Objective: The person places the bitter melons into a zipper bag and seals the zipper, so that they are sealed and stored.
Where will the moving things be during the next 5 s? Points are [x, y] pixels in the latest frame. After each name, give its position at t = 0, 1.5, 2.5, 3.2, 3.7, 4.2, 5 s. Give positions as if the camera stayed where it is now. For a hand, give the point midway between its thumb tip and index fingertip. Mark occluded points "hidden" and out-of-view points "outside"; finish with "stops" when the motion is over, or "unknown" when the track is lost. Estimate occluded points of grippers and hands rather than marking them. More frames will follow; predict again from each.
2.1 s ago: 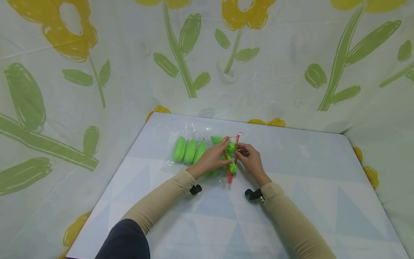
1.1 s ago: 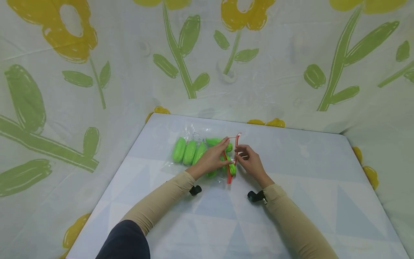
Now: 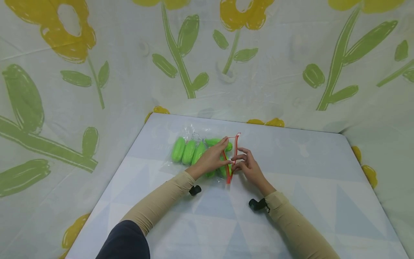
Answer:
left hand: [229, 151] [231, 150] [230, 136] [235, 132] stops
right hand: [237, 156] [243, 147] [240, 137] [238, 136] [237, 135] [237, 135] [235, 138]

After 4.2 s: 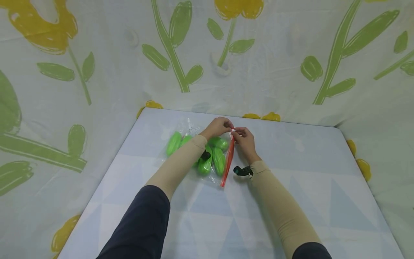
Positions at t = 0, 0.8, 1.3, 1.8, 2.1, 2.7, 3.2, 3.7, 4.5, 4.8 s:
left hand: [231, 129] [229, 127] [230, 126] [229, 125] [229, 124] [228, 123] stops
right hand: [232, 130] [231, 134] [230, 134] [229, 133] [229, 135] [229, 144] [229, 152] [230, 159] [232, 173] [231, 176]

